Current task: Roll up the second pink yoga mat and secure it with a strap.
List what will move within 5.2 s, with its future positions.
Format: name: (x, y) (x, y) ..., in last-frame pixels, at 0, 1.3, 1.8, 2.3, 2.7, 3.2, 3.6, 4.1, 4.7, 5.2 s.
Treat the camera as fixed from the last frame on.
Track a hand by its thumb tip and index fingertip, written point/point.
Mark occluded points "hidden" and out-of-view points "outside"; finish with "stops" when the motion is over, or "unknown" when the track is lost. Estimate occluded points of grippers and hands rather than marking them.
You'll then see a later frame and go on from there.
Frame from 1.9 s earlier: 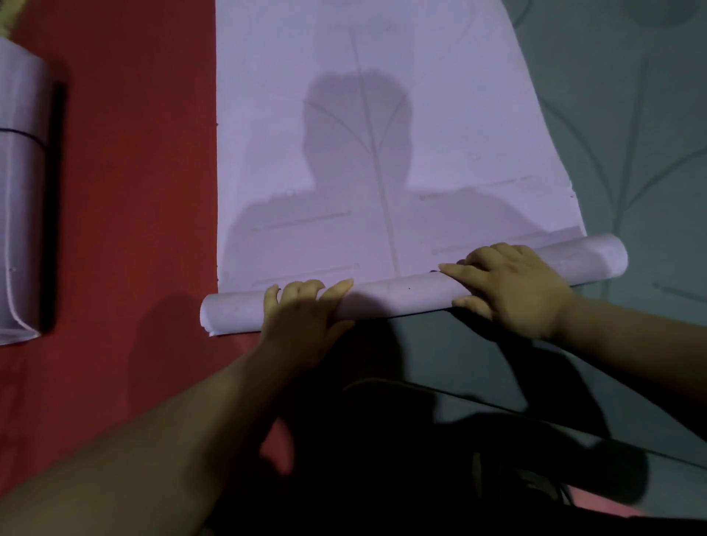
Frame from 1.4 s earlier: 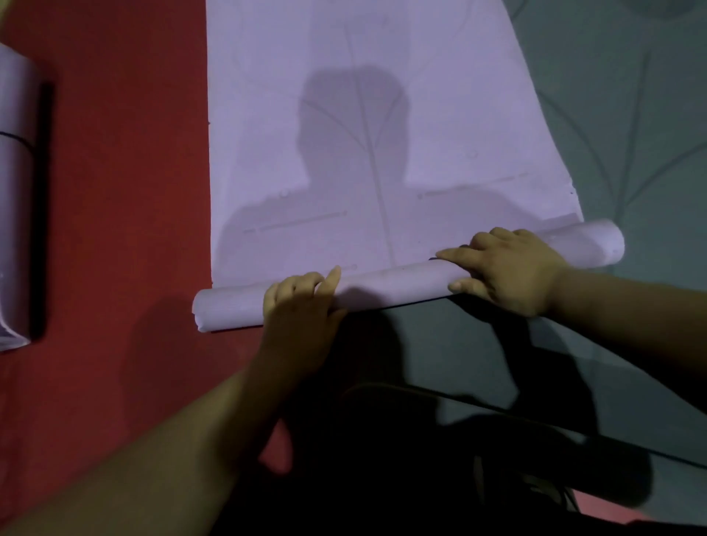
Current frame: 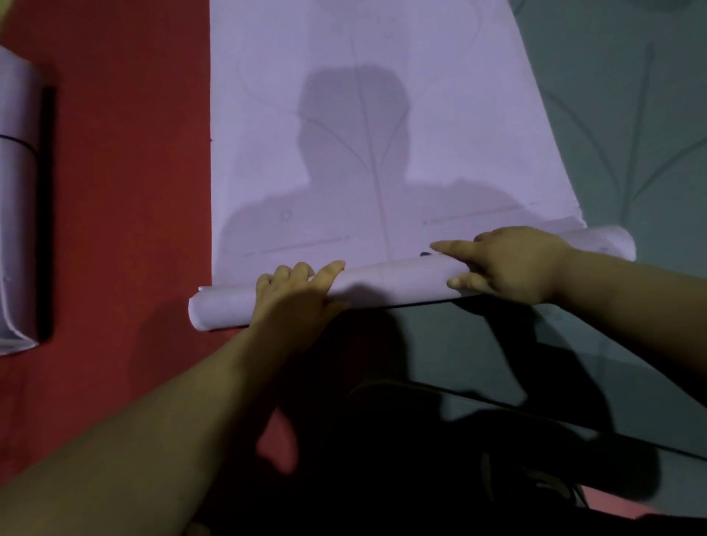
pink yoga mat: (389, 175) (397, 229) (396, 217) (395, 206) (397, 202) (393, 197) (392, 186) (389, 170) (384, 160) (383, 152)
left hand: (348, 301)/(335, 265) (343, 351)/(340, 306) (339, 358)/(326, 312) (338, 317)/(337, 280) (336, 321)/(321, 275) (342, 319)/(325, 274) (342, 294)/(331, 258) (348, 290)/(332, 250) (348, 291)/(327, 246) (347, 275)/(331, 223)
right hand: (452, 280)/(432, 242) (453, 375)/(447, 326) (449, 337)/(430, 299) (452, 333)/(445, 289) (450, 323)/(443, 281) (447, 311)/(435, 268) (447, 308)/(448, 265) (448, 291)/(440, 241) (447, 273)/(442, 229) (450, 274)/(450, 227)

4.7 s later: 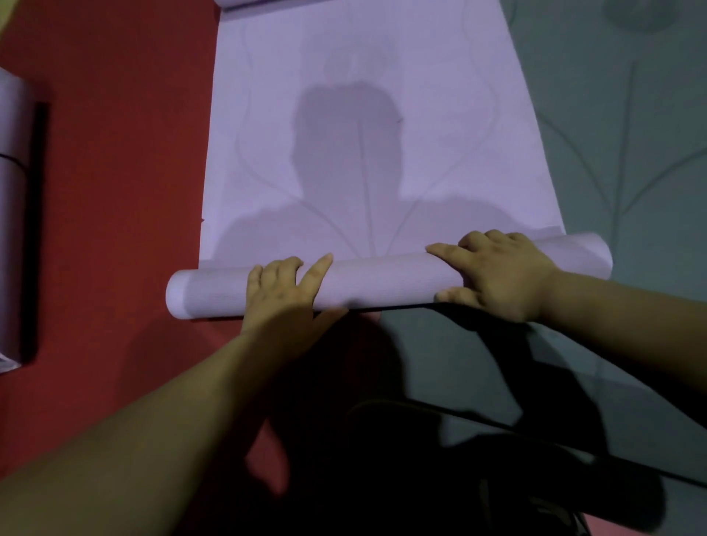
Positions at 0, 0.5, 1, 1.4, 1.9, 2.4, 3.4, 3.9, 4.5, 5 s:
pink yoga mat: (377, 177) (375, 169) (387, 222) (387, 253) (385, 253) (389, 249) (388, 232) (384, 227) (380, 212) (373, 201)
left hand: (341, 308)/(320, 262) (340, 292)/(324, 238) (360, 376)/(352, 319) (363, 416)/(352, 354) (362, 385)/(354, 338) (367, 414)/(343, 358) (367, 366)/(344, 313) (365, 355)/(345, 308) (362, 332)/(338, 281) (360, 327)/(339, 280)
right hand: (440, 289)/(435, 244) (444, 290)/(443, 243) (473, 370)/(448, 315) (474, 403)/(451, 354) (465, 394)/(457, 350) (461, 379)/(450, 336) (447, 360)/(443, 313) (442, 344)/(434, 294) (438, 316)/(423, 270) (440, 338)/(439, 281)

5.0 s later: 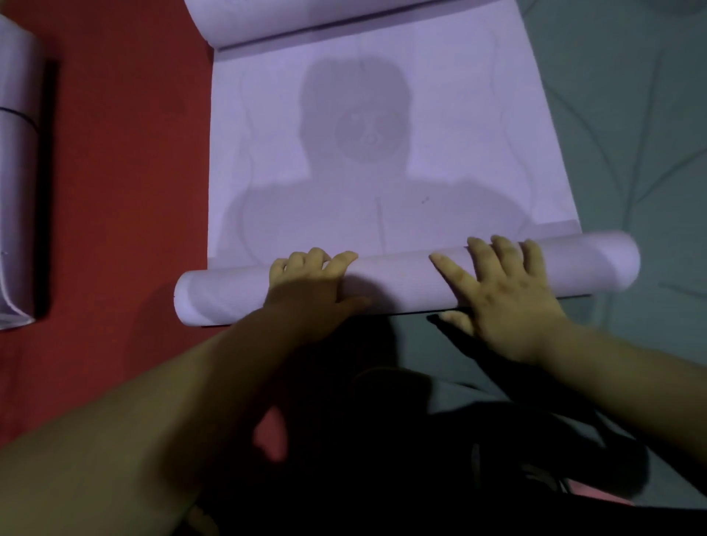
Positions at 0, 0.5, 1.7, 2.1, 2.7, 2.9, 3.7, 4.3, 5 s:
pink yoga mat: (387, 175) (387, 151) (387, 128) (384, 124) (389, 127) (396, 198) (394, 211) (394, 208) (392, 202)
left hand: (367, 299)/(348, 253) (365, 272)/(346, 227) (368, 289)/(340, 239) (365, 267)/(341, 210) (362, 263)/(341, 221) (367, 358)/(351, 312) (365, 338)/(350, 313) (370, 342)/(345, 301) (366, 314)/(361, 278)
right hand: (444, 313)/(446, 259) (442, 287)/(435, 233) (439, 261)/(429, 213) (443, 270)/(442, 215) (441, 265)/(435, 212) (455, 362)/(430, 300) (445, 364)/(444, 311) (442, 345)/(441, 297) (436, 341)/(430, 289)

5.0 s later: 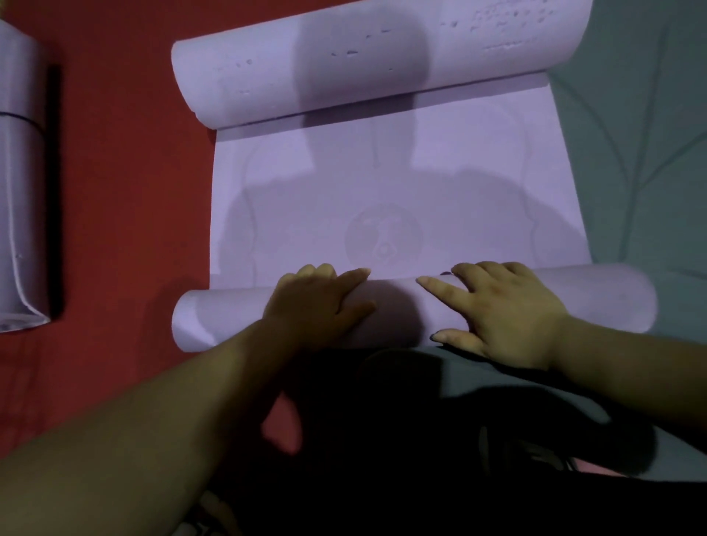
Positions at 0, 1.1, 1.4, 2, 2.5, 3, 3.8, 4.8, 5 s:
pink yoga mat: (393, 191) (396, 173) (396, 172) (398, 164) (398, 161) (398, 153) (392, 142) (390, 131) (408, 177)
left hand: (370, 303)/(364, 269) (377, 294)/(364, 249) (382, 312)/(367, 260) (381, 288)/(368, 239) (378, 289)/(361, 240) (375, 256)/(363, 210) (372, 239)/(357, 186) (373, 241)/(358, 180) (369, 280)/(364, 224)
right hand: (440, 328)/(433, 277) (435, 315)/(422, 269) (433, 304)/(415, 253) (426, 295)/(408, 254) (422, 281)/(405, 237) (425, 275)/(409, 227) (430, 257)/(421, 206) (451, 233)/(452, 175) (470, 280)/(456, 221)

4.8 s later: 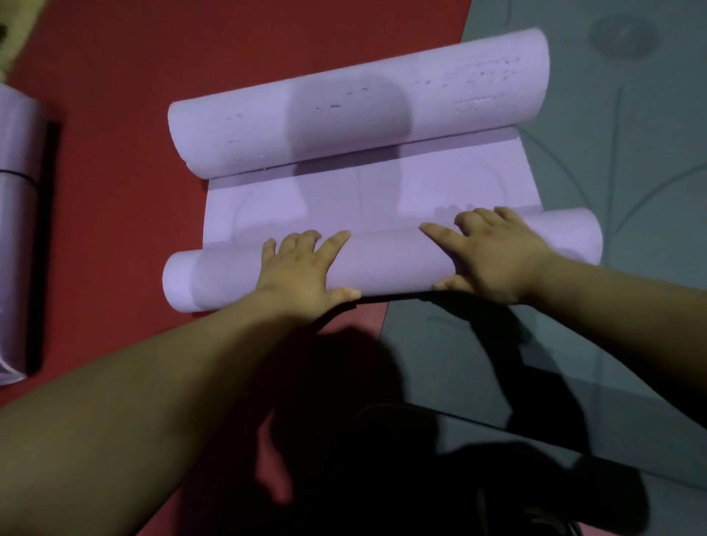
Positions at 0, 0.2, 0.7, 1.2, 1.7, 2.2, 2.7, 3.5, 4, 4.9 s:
pink yoga mat: (372, 186) (390, 230) (392, 322) (385, 293) (389, 298) (387, 286) (385, 262) (384, 250) (386, 247) (398, 314)
left hand: (359, 290)/(343, 230) (355, 332)/(350, 274) (365, 407)/(364, 346) (369, 359)/(362, 340) (341, 348)/(323, 326) (342, 319)/(323, 302) (339, 322)/(320, 279) (347, 285)/(325, 242) (358, 327)/(333, 264) (360, 402)/(352, 330)
right hand: (435, 282)/(433, 225) (455, 332)/(438, 270) (457, 381)/(445, 340) (449, 371)/(455, 340) (440, 333)/(442, 318) (442, 340)/(454, 309) (433, 290)/(445, 249) (425, 289)/(436, 240) (424, 278)/(433, 229) (458, 399)/(432, 328)

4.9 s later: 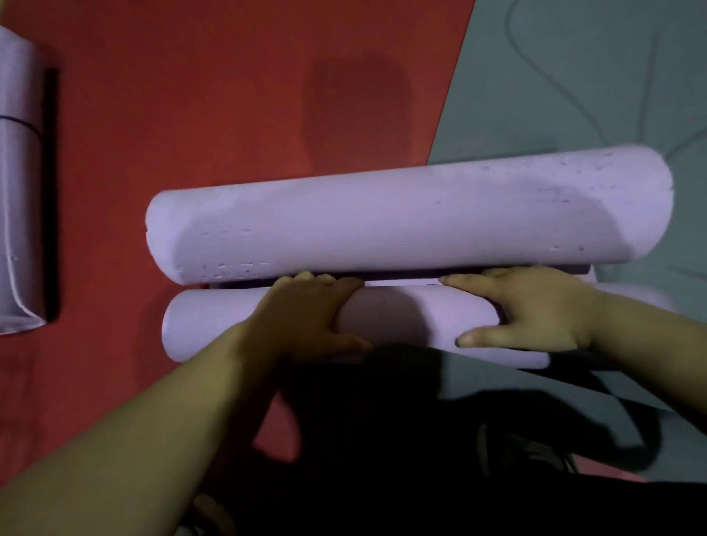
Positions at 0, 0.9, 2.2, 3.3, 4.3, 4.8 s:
pink yoga mat: (409, 263) (408, 241) (406, 214) (409, 211) (419, 254) (414, 234)
left hand: (370, 345)/(362, 281) (370, 297)/(344, 229) (363, 258)/(341, 211) (368, 276)/(349, 210) (371, 291)/(358, 243) (372, 249)/(353, 199)
right hand: (466, 343)/(443, 279) (460, 258)/(467, 210) (445, 222)/(457, 167) (437, 245)/(442, 201) (449, 294)/(440, 241) (448, 259)/(450, 195)

